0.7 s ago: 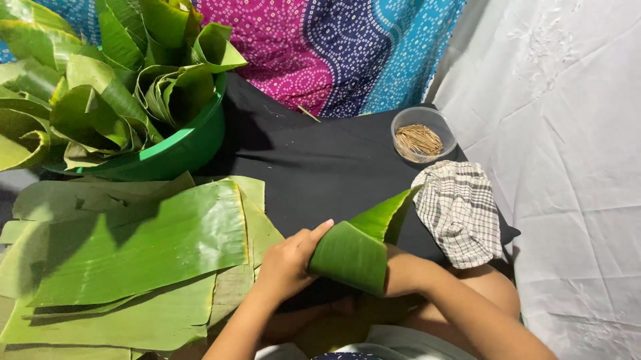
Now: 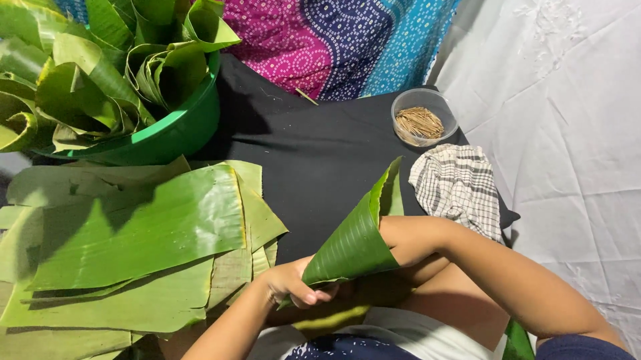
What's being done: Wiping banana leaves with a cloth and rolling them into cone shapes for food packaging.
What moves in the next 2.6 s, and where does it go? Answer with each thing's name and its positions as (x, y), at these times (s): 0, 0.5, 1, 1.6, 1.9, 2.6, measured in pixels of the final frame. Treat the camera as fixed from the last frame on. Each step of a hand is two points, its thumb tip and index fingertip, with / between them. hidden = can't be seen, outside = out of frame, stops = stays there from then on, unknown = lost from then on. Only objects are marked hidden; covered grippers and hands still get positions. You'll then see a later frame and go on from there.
green banana leaf cone: (353, 240) (340, 228) (353, 206) (368, 209) (336, 124) (355, 118)
left hand: (308, 299)/(342, 269) (313, 268)/(339, 269) (332, 262)/(311, 210) (328, 255)/(338, 255) (325, 166)/(343, 175) (355, 152)/(359, 145)
right hand: (371, 242)/(354, 247) (365, 259)/(348, 225) (361, 229)/(355, 192) (381, 234)/(373, 204) (440, 122)/(440, 116) (387, 146)/(391, 147)

